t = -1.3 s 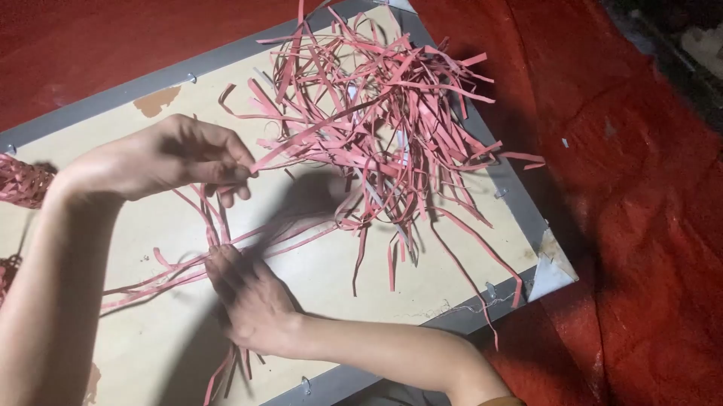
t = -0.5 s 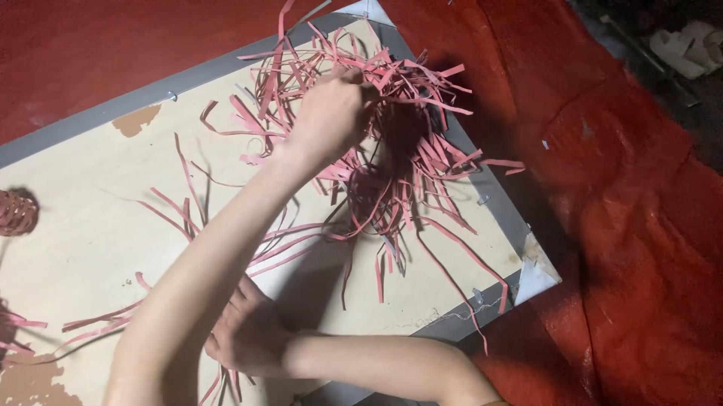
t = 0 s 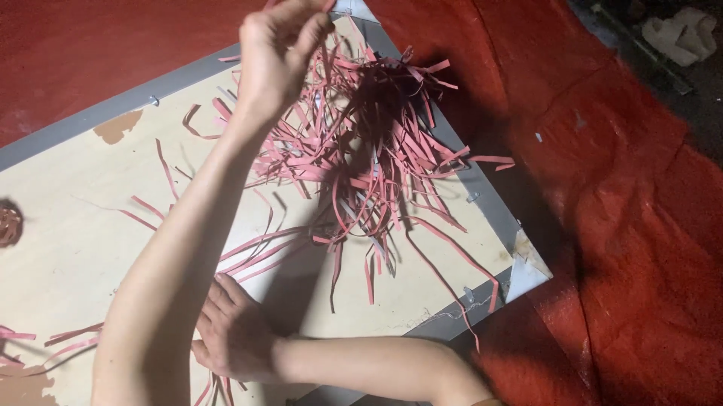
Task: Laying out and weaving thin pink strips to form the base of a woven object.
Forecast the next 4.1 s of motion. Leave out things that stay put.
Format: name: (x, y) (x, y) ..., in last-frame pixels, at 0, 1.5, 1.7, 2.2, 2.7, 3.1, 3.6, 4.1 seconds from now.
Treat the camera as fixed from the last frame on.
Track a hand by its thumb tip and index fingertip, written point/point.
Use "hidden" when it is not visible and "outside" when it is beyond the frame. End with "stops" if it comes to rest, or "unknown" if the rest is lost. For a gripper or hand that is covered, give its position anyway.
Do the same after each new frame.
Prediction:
single thin pink strip: (331, 9) (111, 296) outside (155, 308) (142, 315) (125, 294) (139, 279) (139, 276)
left hand: (331, 18)/(336, 14) outside/(106, 403) (127, 359)/(143, 333) (142, 259)/(151, 249) (131, 278)/(140, 266) (127, 290)/(138, 280) (130, 296)/(143, 283) (134, 294)/(143, 285)
right hand: (194, 338)/(200, 317) (188, 354)/(162, 302) (184, 354)/(161, 305) (183, 352)/(173, 305) (182, 353)/(169, 304) (183, 352)/(173, 305) (177, 353)/(156, 303) (177, 355)/(159, 306)

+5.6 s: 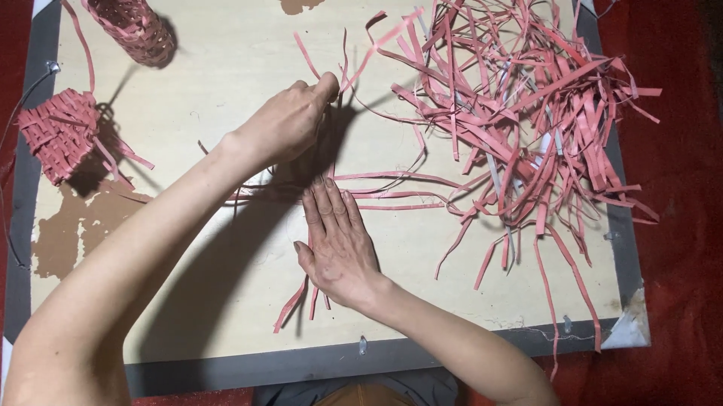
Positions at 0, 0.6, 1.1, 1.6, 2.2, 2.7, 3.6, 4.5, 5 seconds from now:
single thin pink strip: (337, 96) (308, 100) (308, 105) (328, 155) (334, 165) (345, 164) (334, 168) (339, 164) (337, 155)
left hand: (312, 109)/(323, 102) (313, 92)/(309, 97) (303, 111)/(306, 107) (327, 156)/(336, 154) (332, 165)/(339, 163) (336, 170)/(351, 167) (322, 191)/(331, 187) (330, 174)/(329, 172) (323, 163)/(328, 160)
right hand: (298, 245)/(306, 192) (294, 243)/(305, 191) (296, 243)/(312, 210) (299, 247)/(307, 199) (299, 247)/(305, 195) (299, 247)/(307, 199) (299, 236)/(311, 216) (303, 258)/(308, 210) (306, 250)/(320, 227)

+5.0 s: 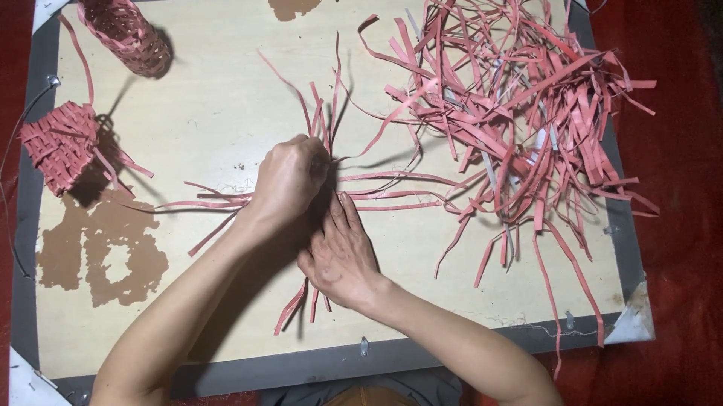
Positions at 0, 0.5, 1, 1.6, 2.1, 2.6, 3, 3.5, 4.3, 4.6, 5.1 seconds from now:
single thin pink strip: (332, 159) (325, 157) (325, 154) (327, 151) (319, 147) (314, 164) (312, 162) (338, 170) (329, 160) stops
left hand: (319, 167)/(323, 164) (320, 168)/(324, 143) (319, 159)/(325, 148) (329, 164)/(330, 156) (321, 155)/(319, 116) (317, 172)/(264, 92) (315, 165)/(245, 93) (319, 180)/(328, 135) (322, 169)/(328, 154) (325, 175)/(329, 165) (331, 192)/(331, 179)
right hand: (304, 254)/(318, 230) (296, 251)/(303, 204) (296, 252)/(305, 214) (297, 252)/(302, 203) (297, 252)/(303, 204) (298, 252)/(302, 203) (298, 253)/(302, 203) (300, 258)/(304, 218) (299, 252)/(303, 206) stops

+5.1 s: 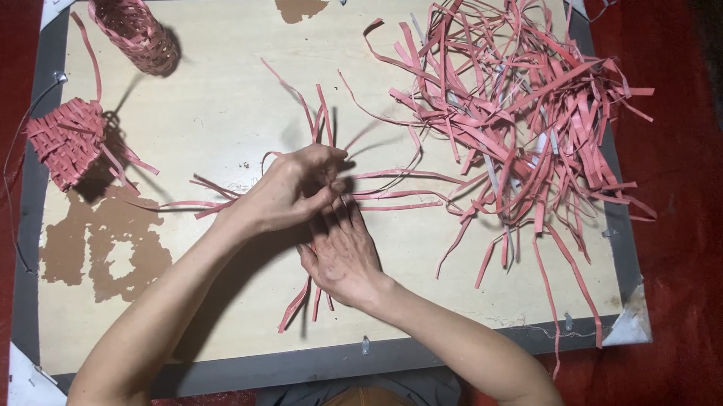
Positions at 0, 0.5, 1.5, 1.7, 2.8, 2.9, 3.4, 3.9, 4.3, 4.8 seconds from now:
single thin pink strip: (339, 156) (321, 145) (323, 168) (323, 168) (325, 175) (324, 175) (322, 174) (322, 172) (323, 173) (316, 171)
left hand: (338, 188)/(337, 175) (326, 162)/(331, 155) (308, 178)/(329, 149) (309, 223)/(324, 200) (297, 188)/(321, 178) (296, 196)/(319, 180) (298, 208)/(318, 176) (299, 207)/(313, 187) stops
right hand: (302, 248)/(308, 206) (301, 247)/(307, 200) (309, 261)/(308, 211) (310, 257)/(310, 199) (299, 250)/(306, 202) (298, 250)/(306, 204) (342, 204)/(344, 177) (341, 209)/(342, 177) stops

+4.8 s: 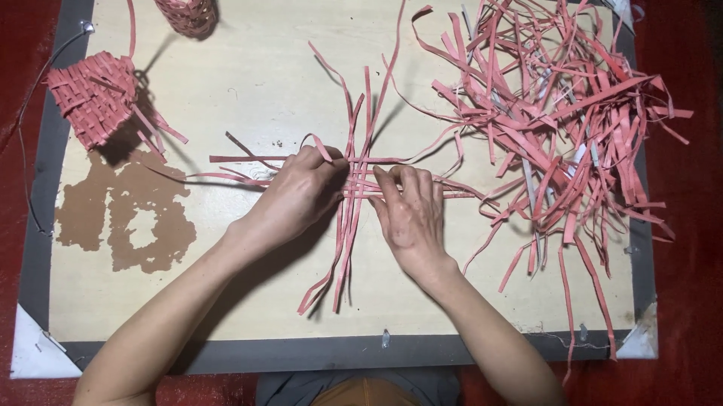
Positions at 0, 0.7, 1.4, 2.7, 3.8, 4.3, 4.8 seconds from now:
left hand: (333, 197)/(348, 172) (329, 199)/(340, 177) (324, 190)/(331, 182) (328, 196)/(333, 178) (327, 193)/(330, 188) (326, 192)/(330, 187) (328, 196)/(333, 156)
right hand: (370, 201)/(376, 173) (365, 198)/(368, 173) (362, 199)/(363, 185) (361, 198)/(362, 184) (361, 197)/(364, 174) (361, 196)/(364, 174) (365, 197)/(375, 154)

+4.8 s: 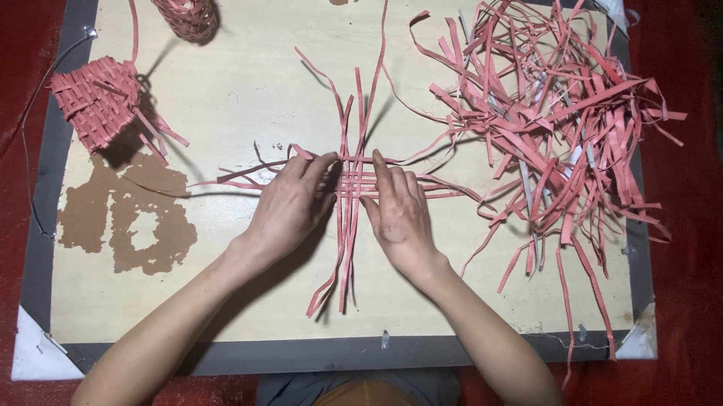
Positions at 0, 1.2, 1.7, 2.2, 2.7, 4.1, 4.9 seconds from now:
left hand: (327, 197)/(333, 157) (330, 194)/(336, 165) (331, 194)/(337, 168) (328, 195)/(334, 173) (323, 194)/(337, 173) (322, 198)/(348, 171) (321, 200)/(350, 168)
right hand: (364, 198)/(374, 155) (365, 197)/(365, 162) (365, 198)/(365, 164) (363, 198)/(362, 167) stops

